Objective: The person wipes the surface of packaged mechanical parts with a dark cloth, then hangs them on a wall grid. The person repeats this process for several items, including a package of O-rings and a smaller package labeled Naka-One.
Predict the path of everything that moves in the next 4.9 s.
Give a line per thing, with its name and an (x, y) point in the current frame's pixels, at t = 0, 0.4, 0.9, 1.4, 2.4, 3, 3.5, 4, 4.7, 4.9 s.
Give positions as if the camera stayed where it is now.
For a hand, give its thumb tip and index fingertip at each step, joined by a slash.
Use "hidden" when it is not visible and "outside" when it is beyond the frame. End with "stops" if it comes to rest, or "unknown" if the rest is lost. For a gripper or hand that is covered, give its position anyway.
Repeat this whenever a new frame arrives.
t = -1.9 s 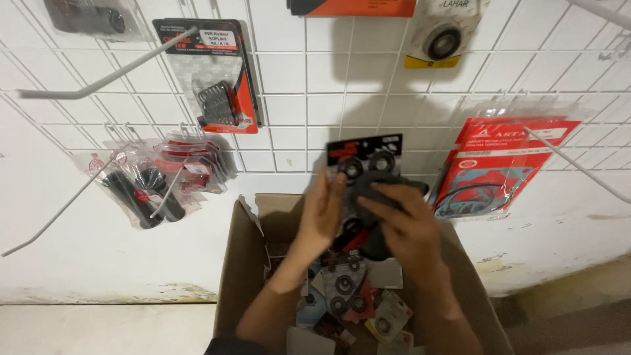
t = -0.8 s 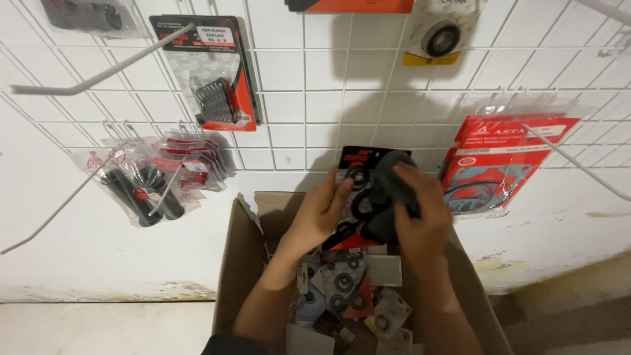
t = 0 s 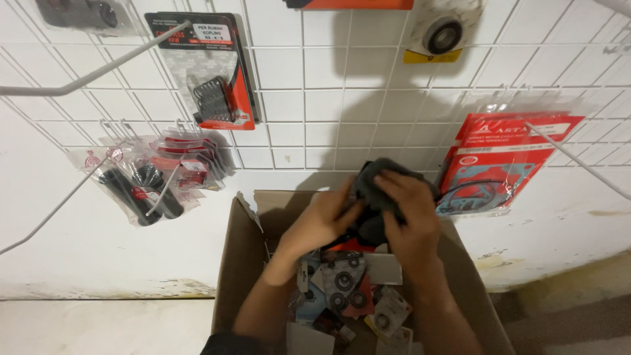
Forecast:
dark gray cloth: (378, 195) (382, 199) (377, 200) (378, 198) (389, 193) (399, 193) (396, 195) (377, 202) (400, 194) (375, 202)
left hand: (367, 212)/(362, 181) (369, 214)/(366, 185) (365, 215)/(358, 185) (363, 210)/(360, 181) (359, 202)/(350, 169) (356, 198)/(342, 172) (363, 201)/(354, 176) (368, 212)/(362, 182) (362, 199)/(349, 175) (368, 212)/(358, 182)
right hand: (385, 200)/(372, 180) (385, 199)/(371, 181) (383, 203)/(371, 183) (390, 201)/(376, 181) (392, 197)/(383, 174) (405, 193)/(395, 172) (400, 198)/(391, 177) (383, 201)/(372, 183) (405, 196)/(395, 174) (383, 206)/(371, 185)

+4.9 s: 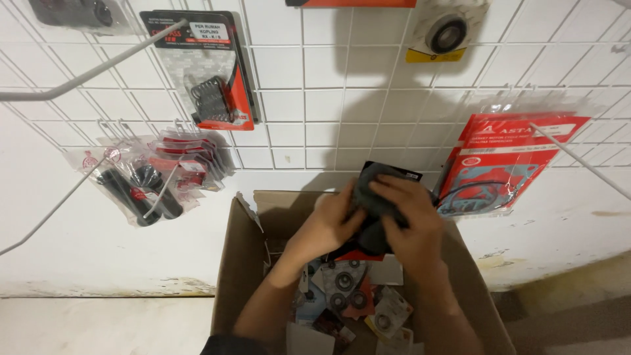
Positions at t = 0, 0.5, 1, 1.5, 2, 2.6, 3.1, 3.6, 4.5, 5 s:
black and red blister card of oil seal rings: (364, 215) (363, 220) (362, 215) (360, 208) (376, 201) (355, 193) (333, 191) (348, 212) (365, 212) (353, 214)
dark gray cloth: (375, 203) (376, 204) (375, 200) (385, 198) (423, 246) (375, 210) (345, 234) (378, 205) (392, 195) (380, 198)
left hand: (368, 213)/(358, 182) (369, 213)/(364, 181) (365, 210)/(361, 182) (361, 202)/(356, 180) (353, 182)/(356, 162) (365, 225)/(346, 150) (320, 201)/(340, 157) (309, 197)/(353, 179) (357, 184)/(373, 167) (329, 185)/(362, 183)
right hand: (382, 207)/(371, 186) (381, 204)/(367, 187) (382, 208)/(369, 186) (390, 197)/(382, 178) (410, 210)/(399, 166) (373, 229)/(371, 185) (321, 272)/(341, 210) (369, 201)/(383, 180) (388, 189)/(398, 164) (376, 191)/(384, 166)

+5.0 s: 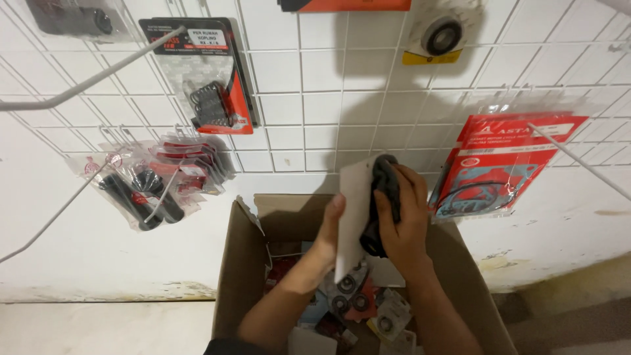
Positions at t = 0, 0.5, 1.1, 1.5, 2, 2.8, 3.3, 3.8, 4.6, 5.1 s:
black and red blister card of oil seal rings: (355, 215) (351, 210) (350, 213) (339, 208) (333, 210) (361, 228) (354, 230) (347, 220) (340, 204) (334, 204)
dark gray cloth: (382, 199) (381, 200) (372, 204) (359, 213) (351, 217) (383, 205) (375, 213) (364, 220) (355, 230) (352, 235)
left hand: (330, 187)/(363, 185) (331, 193)/(364, 176) (324, 174)/(360, 176) (318, 179)/(345, 176) (304, 169)/(343, 171) (359, 192)/(357, 179) (346, 184)/(376, 193) (334, 203)/(366, 191) (303, 175)/(366, 172) (295, 174)/(356, 170)
right hand: (377, 192)/(385, 168) (373, 194)/(383, 170) (369, 201)/(373, 175) (354, 212)/(351, 185) (350, 217)/(344, 191) (383, 200)/(385, 170) (370, 213)/(376, 180) (363, 225)/(364, 188) (356, 243)/(348, 225) (356, 253)/(344, 233)

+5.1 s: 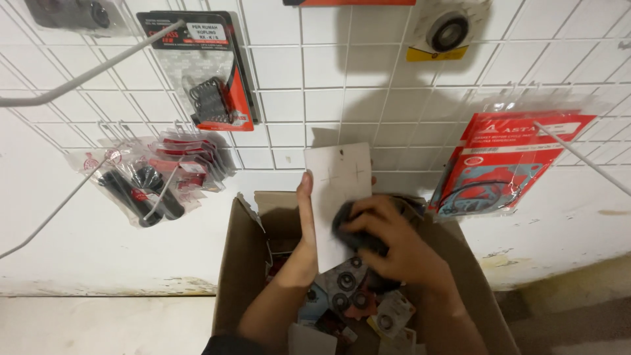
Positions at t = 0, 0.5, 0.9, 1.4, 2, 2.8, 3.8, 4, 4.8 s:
black and red blister card of oil seal rings: (337, 202) (333, 200) (336, 197) (352, 204) (359, 190) (382, 177) (384, 215) (382, 216) (389, 183)
dark gray cloth: (356, 233) (359, 237) (347, 251) (353, 249) (348, 231) (367, 216) (448, 204) (449, 196) (391, 205)
left hand: (298, 172)/(360, 168) (288, 171)/(352, 164) (298, 172)/(354, 160) (318, 187)/(372, 176) (323, 174)/(357, 198) (351, 207)/(373, 195) (369, 198)/(341, 141) (365, 190)/(375, 183) (367, 197)/(386, 197)
right hand: (360, 251)/(348, 232) (366, 254)/(353, 235) (364, 275)/(334, 261) (373, 273)/(344, 254) (345, 242)/(337, 217) (363, 229)/(364, 198) (418, 210)/(436, 177) (421, 200)/(451, 169) (386, 214)/(374, 187)

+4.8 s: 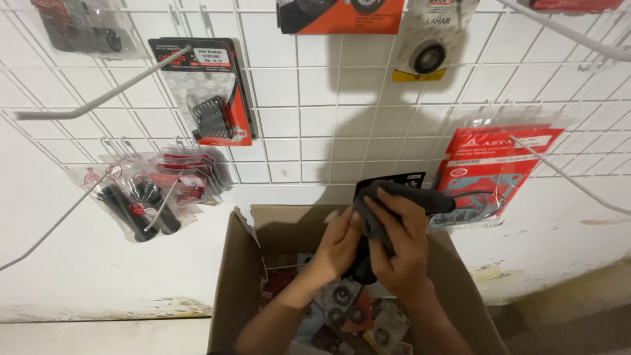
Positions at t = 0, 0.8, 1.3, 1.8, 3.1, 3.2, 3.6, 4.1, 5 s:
black and red blister card of oil seal rings: (380, 197) (350, 193) (346, 198) (329, 194) (327, 187) (332, 190) (335, 196) (343, 202) (367, 220)
dark gray cloth: (381, 217) (373, 201) (359, 229) (352, 254) (411, 218) (420, 216) (373, 233) (385, 226) (408, 209)
left hand: (358, 210)/(377, 210) (319, 192)/(340, 182) (304, 188)/(327, 178) (282, 196)/(310, 177) (287, 193)/(308, 173) (299, 186)/(322, 180) (297, 195)/(314, 186) (313, 193)/(332, 197) (342, 206)/(359, 215)
right hand: (377, 226)/(364, 200) (356, 247)/(336, 220) (353, 264)/(333, 245) (359, 270)/(345, 243) (419, 208)/(417, 191) (422, 207)/(424, 188) (374, 234)/(367, 213) (381, 220)/(379, 199) (400, 211)/(398, 184)

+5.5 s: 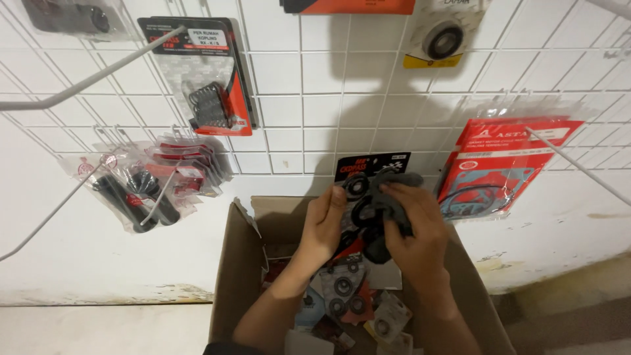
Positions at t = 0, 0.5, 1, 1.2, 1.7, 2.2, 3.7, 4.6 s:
black and red blister card of oil seal rings: (364, 204) (368, 206) (367, 211) (371, 204) (373, 201) (371, 209) (362, 199) (351, 202)
dark gray cloth: (388, 210) (397, 211) (403, 221) (401, 210) (403, 209) (402, 212) (384, 238) (363, 247)
left hand: (338, 184)/(355, 211) (341, 189)/(351, 222) (338, 189)/(356, 211) (340, 191)/(360, 201) (348, 183)/(363, 186) (337, 191)/(347, 187) (337, 186)/(353, 188) (325, 171)/(319, 166)
right hand: (386, 207)/(383, 192) (397, 208)/(391, 190) (397, 213)/(392, 199) (403, 207)/(395, 192) (401, 203)/(396, 187) (403, 205)/(395, 190) (383, 223)/(372, 213) (371, 261)/(351, 246)

